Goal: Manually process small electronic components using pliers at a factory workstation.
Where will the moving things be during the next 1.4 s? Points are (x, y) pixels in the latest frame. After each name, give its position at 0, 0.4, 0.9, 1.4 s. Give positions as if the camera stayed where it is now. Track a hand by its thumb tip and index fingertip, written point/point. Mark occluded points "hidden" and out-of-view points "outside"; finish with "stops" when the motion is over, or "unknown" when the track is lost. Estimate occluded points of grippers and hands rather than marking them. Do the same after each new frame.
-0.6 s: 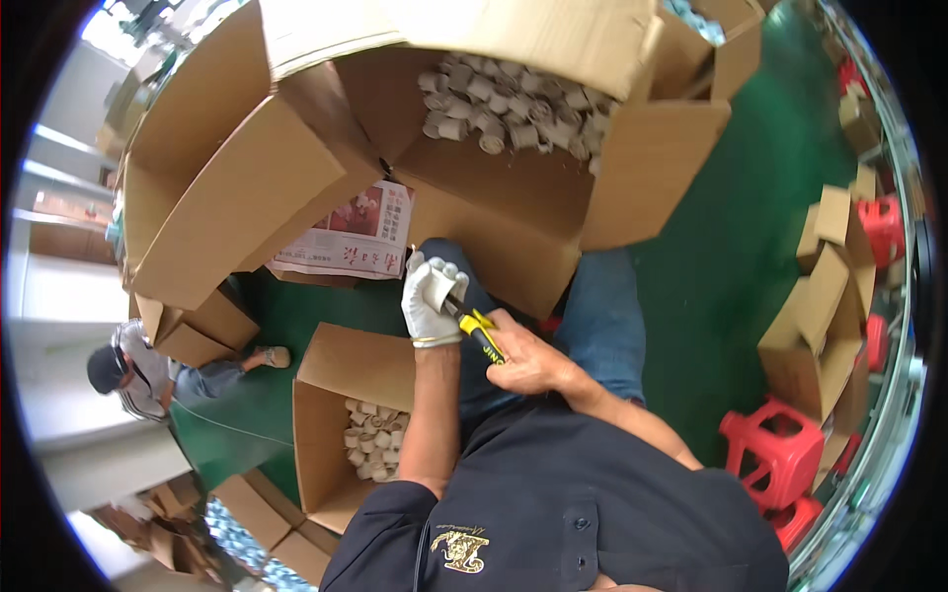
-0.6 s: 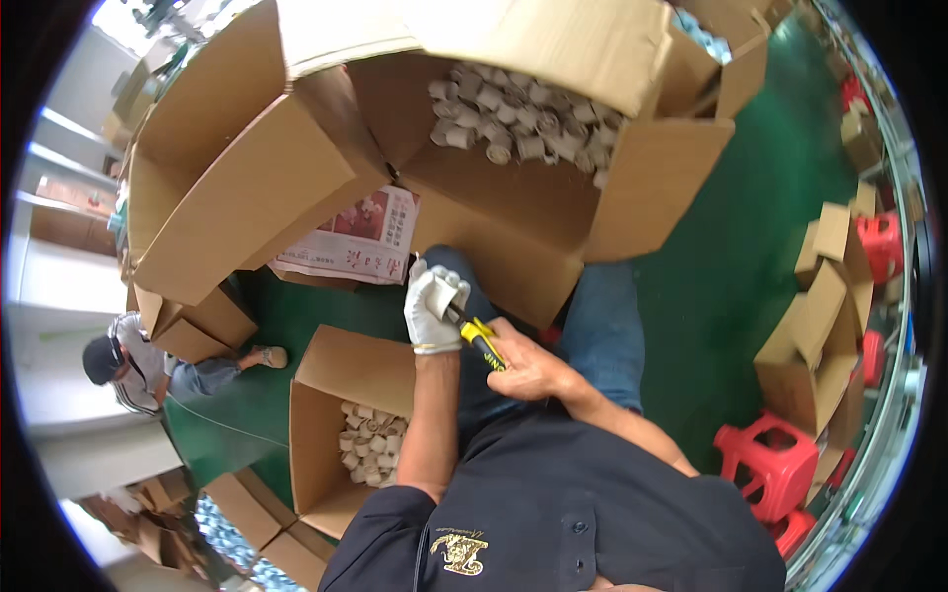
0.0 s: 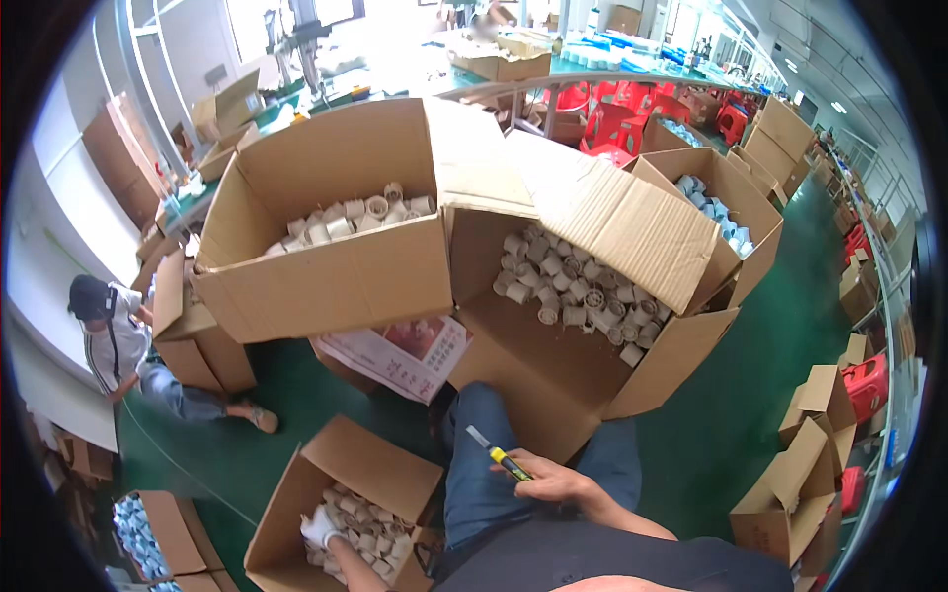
yellow and black hand tool: (501, 457) (553, 439) (592, 452) (576, 461)
left hand: (319, 505)/(306, 506) (443, 375)/(438, 362) (562, 327)/(563, 306) (570, 327)/(561, 323)
right hand: (519, 496)/(493, 471) (555, 480)/(540, 450) (582, 493)/(577, 460) (573, 503)/(562, 470)

